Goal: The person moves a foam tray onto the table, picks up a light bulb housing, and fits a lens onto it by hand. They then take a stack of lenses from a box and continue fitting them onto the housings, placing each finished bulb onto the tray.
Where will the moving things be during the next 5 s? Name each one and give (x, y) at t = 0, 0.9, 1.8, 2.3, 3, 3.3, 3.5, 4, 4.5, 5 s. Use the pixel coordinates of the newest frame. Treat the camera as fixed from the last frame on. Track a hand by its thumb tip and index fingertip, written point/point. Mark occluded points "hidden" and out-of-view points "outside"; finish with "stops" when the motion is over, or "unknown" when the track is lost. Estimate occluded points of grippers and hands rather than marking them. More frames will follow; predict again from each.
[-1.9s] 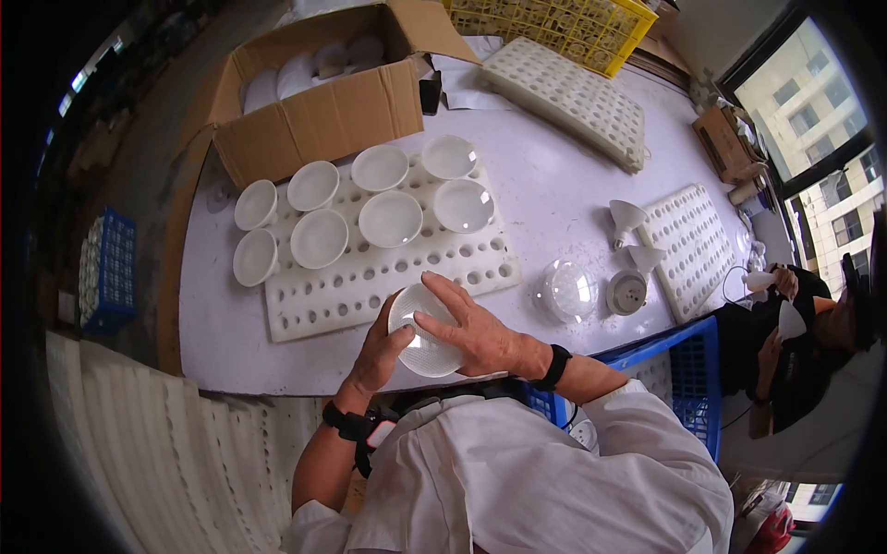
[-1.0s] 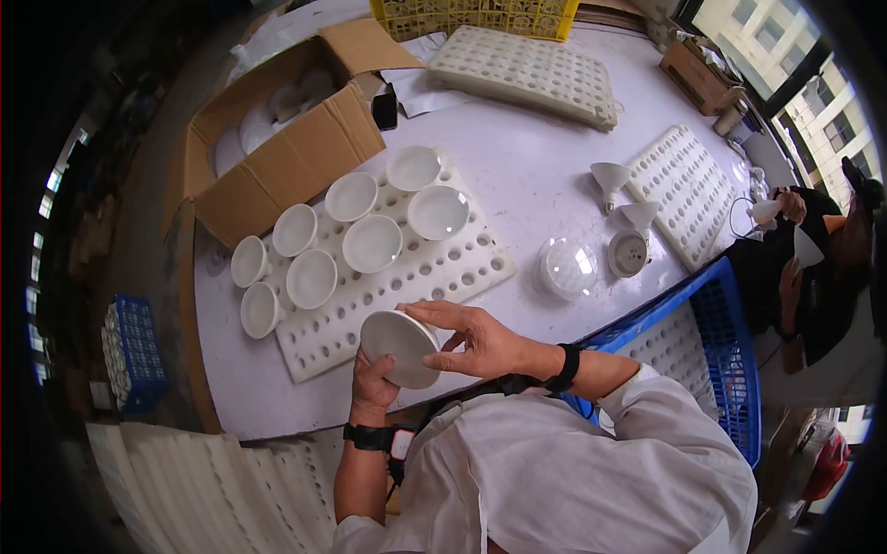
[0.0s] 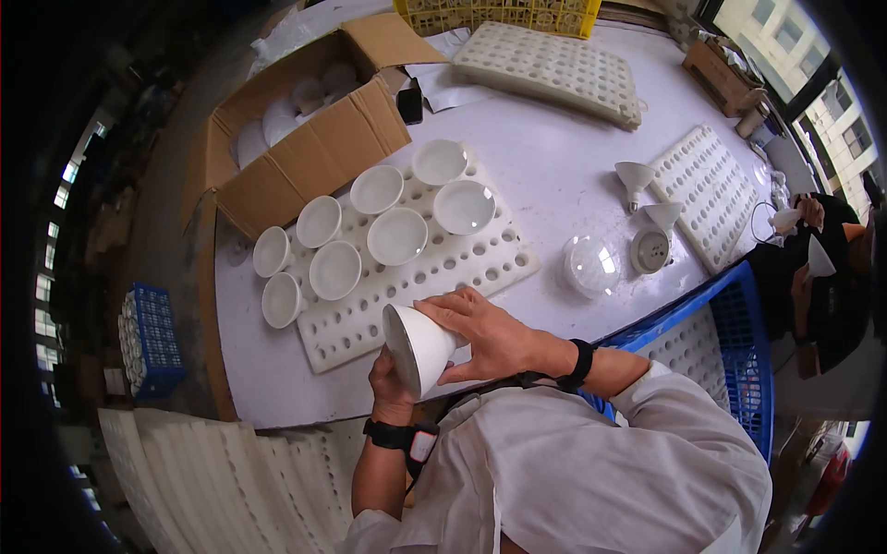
white bulb with lens: (420, 349) (436, 352) (442, 309) (452, 299) (421, 339) (377, 389) (315, 391) (302, 360) stops
white bulb housing: (650, 251) (650, 251) (650, 251) (650, 251) (650, 251) (650, 251) (650, 251) (650, 251) (650, 251) (638, 235)
left hand: (380, 357)/(406, 318) (393, 331)/(417, 291) (396, 297)/(421, 276) (369, 285)/(396, 269) (368, 343)/(411, 330) (356, 394)/(378, 359) (309, 397)/(308, 370) (292, 359)/(293, 354) (298, 402)/(303, 399) (350, 368)/(366, 376)
right hand: (445, 377)/(419, 305) (461, 374)/(438, 312) (459, 326)/(448, 321) (480, 287)/(448, 319) (448, 374)/(425, 335) (412, 405)/(370, 340) (421, 359)/(406, 300) (500, 348)/(496, 306) (648, 263)/(662, 250) (645, 250)/(648, 233)

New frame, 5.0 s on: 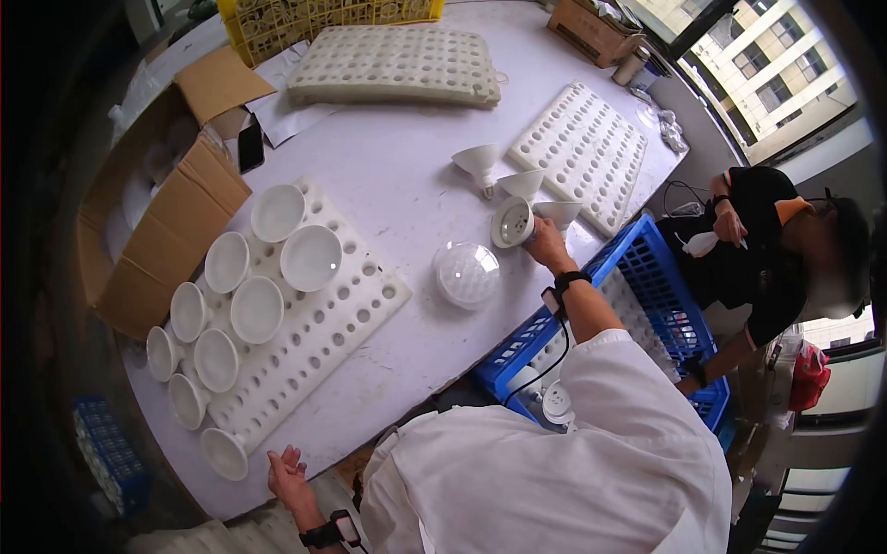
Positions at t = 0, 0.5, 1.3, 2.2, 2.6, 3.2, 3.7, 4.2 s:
white bulb housing: (514, 223) (411, 294) (322, 403) (349, 390) (347, 398) (329, 408) (330, 413) (326, 418)
clear round lens: hidden hidden (455, 275) (341, 402) (338, 410) (336, 402) (330, 411) (326, 417)
left hand: (266, 452)/(284, 451) (388, 390)/(368, 354) (349, 421)/(332, 401) (350, 410)/(333, 392) (348, 417)/(331, 400) (352, 441)/(320, 390) (325, 433)/(306, 391) (317, 426)/(297, 393)
right hand: (526, 237)/(525, 217) (419, 335)/(418, 304) (460, 305)/(463, 244) (378, 439)/(315, 371) (377, 450)/(314, 377) (362, 434)/(310, 383) (345, 422)/(325, 372) (340, 420)/(323, 385)

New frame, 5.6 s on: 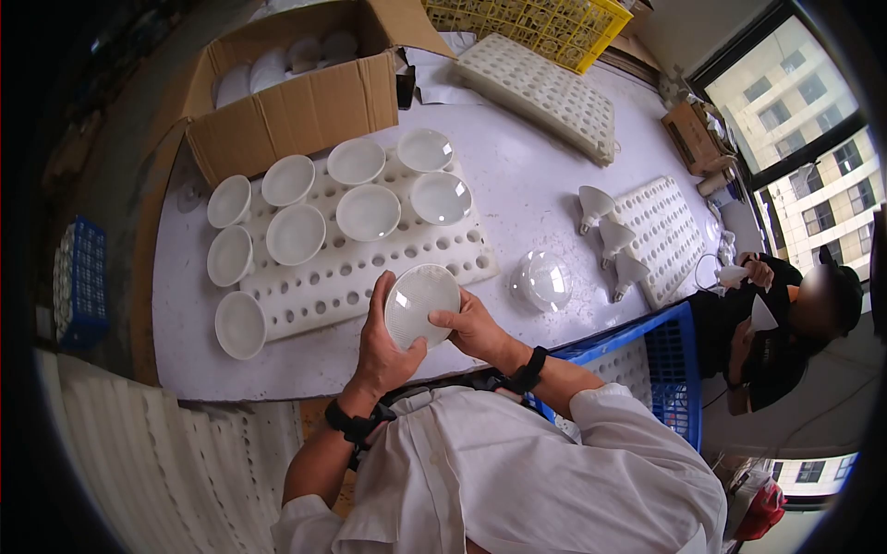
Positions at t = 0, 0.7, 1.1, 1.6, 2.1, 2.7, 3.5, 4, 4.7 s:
white bulb housing: (423, 306) (402, 320) (365, 329) (337, 334) (332, 334) (340, 303) (338, 310) (330, 295) (309, 304)
clear round lens: (423, 306) (402, 320) (365, 331) (341, 345) (335, 354) (349, 297) (349, 297) (329, 296) (309, 303)
left hand: (414, 336)/(385, 273) (377, 308)/(378, 293) (359, 337)/(322, 299) (352, 339)/(296, 310) (267, 342)/(284, 317) (300, 351)/(306, 344) (319, 353)/(306, 332) (319, 365)/(313, 350) (315, 340)/(310, 325)
right hand: (431, 314)/(420, 285) (406, 327)/(406, 297) (373, 340)/(368, 296) (352, 363)/(343, 310) (347, 369)/(339, 316) (356, 294)/(337, 297) (360, 288)/(335, 306) (333, 295)/(336, 275) (333, 295)/(353, 278)

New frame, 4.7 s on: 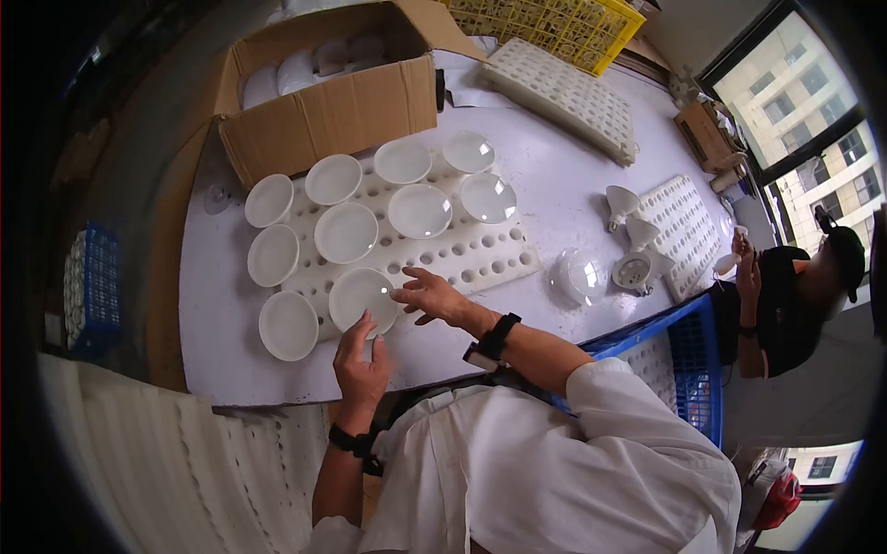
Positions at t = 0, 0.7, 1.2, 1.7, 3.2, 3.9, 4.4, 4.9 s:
white bulb housing: (633, 273) (650, 269) (635, 276) (633, 246) (562, 282) (545, 294) (546, 283) (547, 281)
clear round lens: hidden hidden hidden hidden (578, 272) (542, 294) (538, 284) (536, 285)
left hand: (377, 337)/(373, 322) (461, 320)/(457, 315) (451, 307)/(440, 300) (550, 313)/(543, 292) (517, 314)/(513, 290) (511, 321)/(506, 302) (515, 324)/(506, 303) (517, 323)/(502, 280)
right hand: (392, 292)/(405, 276) (655, 288)/(656, 278) (629, 298)/(632, 288) (588, 291)/(581, 275) (591, 306)/(567, 245) (556, 335)/(534, 263) (535, 334)/(531, 257) (528, 327)/(533, 257)

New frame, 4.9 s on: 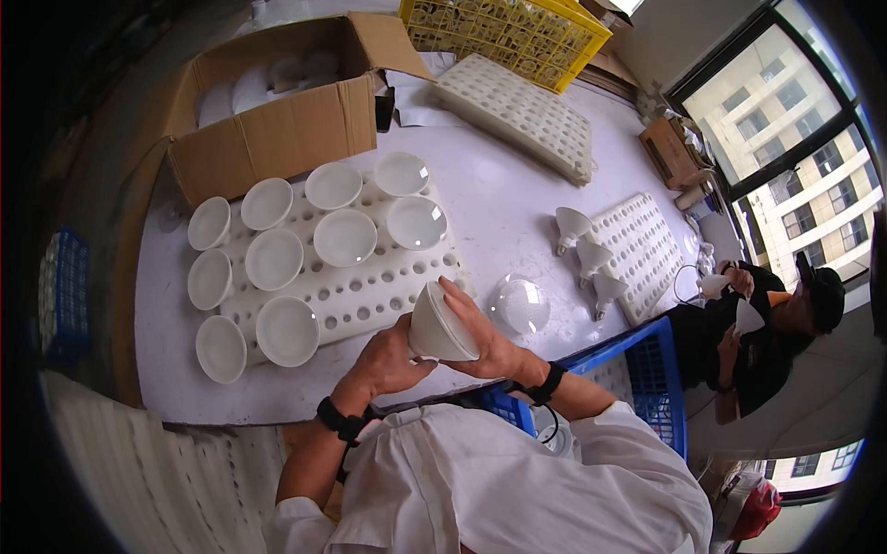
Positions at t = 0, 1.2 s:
clear round lens: (452, 320) (431, 337)
left hand: (432, 359)/(418, 314) (423, 343)/(409, 299)
right hand: (444, 364)/(443, 292) (443, 340)/(434, 294)

